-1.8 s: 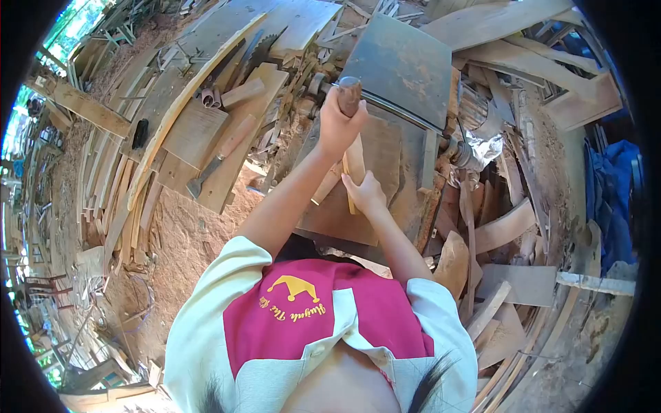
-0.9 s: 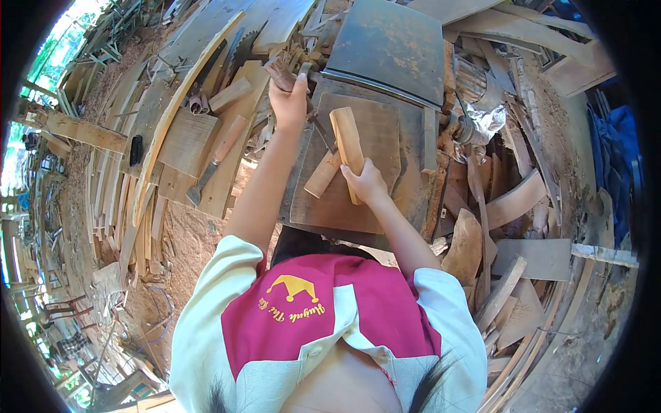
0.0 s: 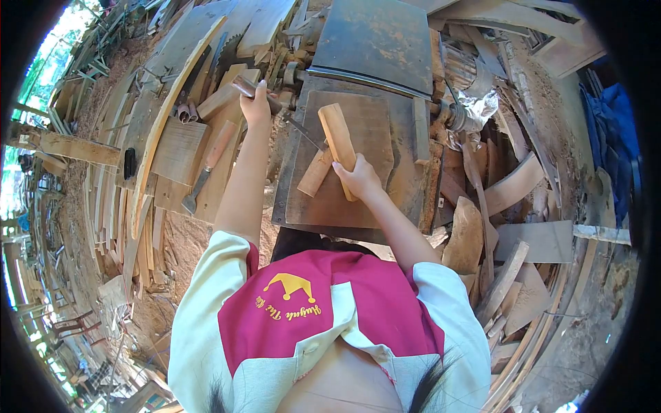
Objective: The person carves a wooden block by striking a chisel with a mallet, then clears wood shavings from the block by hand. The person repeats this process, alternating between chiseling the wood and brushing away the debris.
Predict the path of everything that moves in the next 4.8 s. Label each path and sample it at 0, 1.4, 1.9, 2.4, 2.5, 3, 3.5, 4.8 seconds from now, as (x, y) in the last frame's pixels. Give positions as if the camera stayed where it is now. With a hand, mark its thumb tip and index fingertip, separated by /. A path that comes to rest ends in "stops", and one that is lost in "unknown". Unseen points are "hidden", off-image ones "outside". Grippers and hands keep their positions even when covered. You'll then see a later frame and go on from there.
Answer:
chisel with dark brown handle: (278, 109) (300, 102) (305, 102) (309, 95) (312, 96) (321, 94) (343, 95) (343, 99)
long wooden mallet block: (341, 149) (356, 149) (357, 149) (356, 148) (356, 148) (380, 74) (460, 4) (543, 45)
left hand: (263, 81)/(258, 86) (311, 82)/(294, 76) (320, 83)/(301, 79) (327, 77)/(305, 73) (333, 79)/(312, 75) (339, 88)/(319, 85) (357, 96)/(338, 86) (354, 105)/(336, 92)
right hand: (336, 165)/(354, 163) (348, 161)/(363, 164) (349, 160)/(363, 162) (349, 159)/(363, 162) (349, 159)/(363, 161) (382, 105)/(391, 91) (459, 36)/(423, 26) (543, 79)/(490, 45)

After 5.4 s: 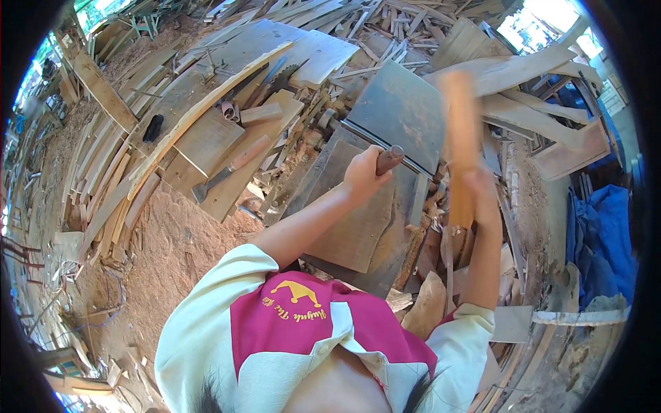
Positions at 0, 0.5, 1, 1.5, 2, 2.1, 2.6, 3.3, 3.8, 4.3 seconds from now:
chisel with dark brown handle: (384, 163) (374, 152) (361, 140) (335, 138) (310, 149) (319, 151) (340, 161) (344, 154) (332, 165) (330, 169)
long wooden mallet block: (462, 150) (424, 157) (356, 194) stops
left hand: (388, 172)/(381, 155) (383, 155)/(372, 144) (375, 142)/(360, 136) (345, 119)/(334, 115) (307, 125)/(291, 123) (316, 126)/(297, 121) (354, 158)/(344, 145) (353, 147)/(343, 135) (337, 143)/(333, 148) (330, 142)/(326, 148)
right hand: (464, 170)/(456, 161) (423, 167)/(415, 168) (347, 203)/(362, 210) stops

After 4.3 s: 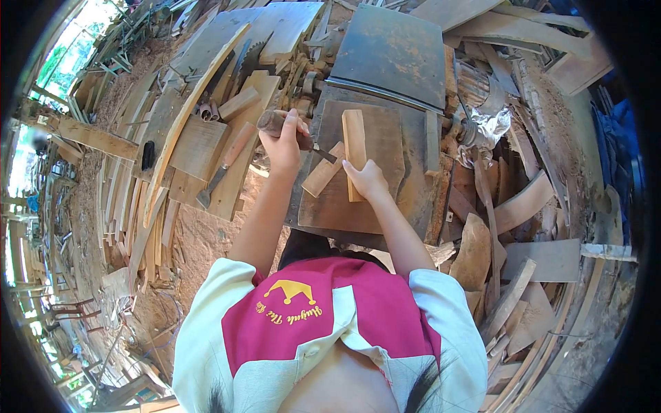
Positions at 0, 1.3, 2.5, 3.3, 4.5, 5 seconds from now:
chisel with dark brown handle: (302, 138) (307, 122) (338, 136) (314, 137) (305, 115) (303, 113)
long wooden mallet block: (355, 154) (356, 154) (408, 161) (395, 173) (385, 194) (383, 195)
small carved wooden block: (323, 170) (323, 170) (338, 180) (328, 170) (312, 165) (312, 165)
left hand: (292, 110)/(290, 119) (317, 99)/(314, 110) (355, 129)/(344, 127) (329, 121)/(324, 121) (321, 101)/(318, 106) (314, 96)/(313, 99)
right hand: (345, 163)/(365, 170) (347, 163)/(365, 169) (409, 166)/(404, 171) (394, 179)/(393, 180) (381, 203)/(387, 202) (378, 205)/(384, 205)

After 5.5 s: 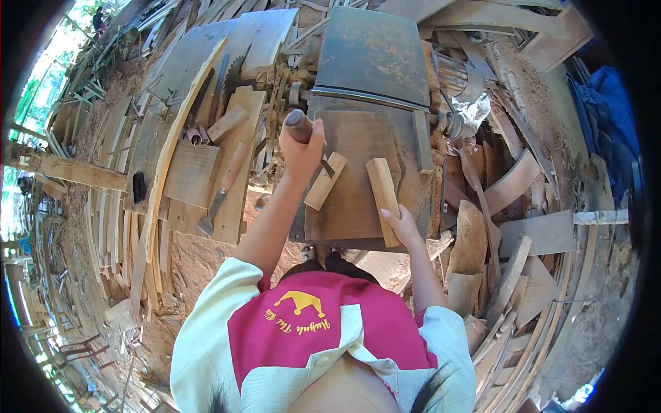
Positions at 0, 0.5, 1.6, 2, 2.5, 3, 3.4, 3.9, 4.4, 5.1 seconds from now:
chisel with dark brown handle: (308, 139) (334, 142) (357, 154) (353, 147) (341, 136) (343, 135) (338, 133) (329, 141) (347, 181) (356, 177)
long wooden mallet block: (385, 201) (424, 157) (372, 191) (380, 184) (476, 190) (454, 192) (376, 199) (371, 211) stops
left hand: (318, 121)/(314, 127) (349, 136)/(336, 130) (369, 159)/(360, 147) (363, 156)/(353, 144) (353, 139)/(343, 130) (353, 139)/(342, 131) (352, 136)/(342, 127) (341, 159)/(332, 135) (327, 195)/(306, 187) (334, 208)/(310, 192)
right hand: (383, 210)/(388, 207) (426, 184)/(423, 170) (381, 216)/(406, 188) (371, 217)/(393, 189) (449, 208)/(461, 183) (436, 196)/(437, 194) (365, 200)/(391, 188) (311, 126)/(323, 113) (365, 159)/(371, 147) (372, 147)/(382, 151)

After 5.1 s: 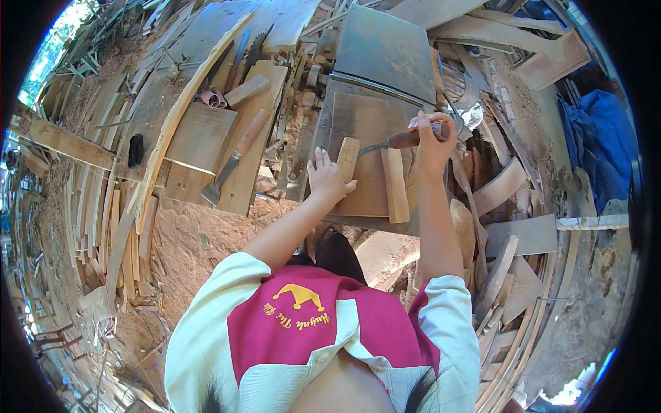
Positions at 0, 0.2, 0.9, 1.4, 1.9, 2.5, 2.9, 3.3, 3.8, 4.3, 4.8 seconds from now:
chisel with dark brown handle: (401, 140) (399, 140) (400, 139) (391, 136) (385, 128) (395, 109) (396, 115) (404, 117) (399, 113) (409, 123) (418, 134)
long wooden mallet block: (395, 184) (395, 184) (395, 184) (395, 184) (395, 184) (395, 184) (395, 180) (520, 147) (570, 198) (534, 194) (448, 162)
left hand: (353, 183)/(329, 166) (352, 183)/(329, 167) (352, 183)/(329, 166) (352, 182)/(329, 167) (352, 184)/(329, 165) (414, 114)/(404, 98) (415, 117)/(402, 110) (423, 122)/(409, 115) (417, 120)/(406, 109) (426, 130)/(415, 120) (432, 144)/(423, 132)
right hand: (418, 115)/(426, 119) (420, 114)/(427, 118) (422, 113)/(429, 116) (407, 108)/(413, 112) (391, 98)/(401, 102) (434, 116)/(449, 95) (388, 191)/(411, 182) (493, 164)/(501, 155) (549, 197)/(548, 168) (492, 188)/(500, 171) (440, 189)/(449, 180)

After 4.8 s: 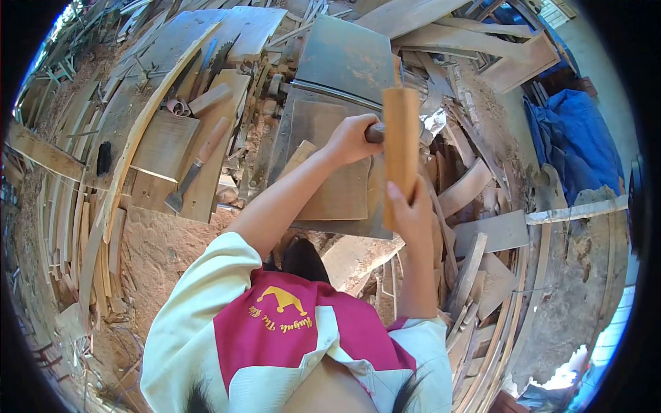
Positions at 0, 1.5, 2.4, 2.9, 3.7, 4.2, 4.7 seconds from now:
chisel with dark brown handle: (372, 134) (345, 127) (354, 176) (366, 180) (356, 150) (352, 146) (324, 129)
long wooden mallet block: (400, 157) (357, 198) stops
small carved wooden block: (296, 162) (296, 162) (295, 160) (304, 176) stops
left hand: (386, 143)/(377, 132) (352, 150)/(347, 128) (296, 188)/(277, 168) (313, 197)/(286, 183) stops
right hand: (394, 184)/(404, 176) (345, 115)/(383, 95) (388, 185)/(389, 185) (420, 174)/(415, 175) (402, 124)/(400, 129) (394, 114)/(395, 121) (331, 85)/(344, 92)

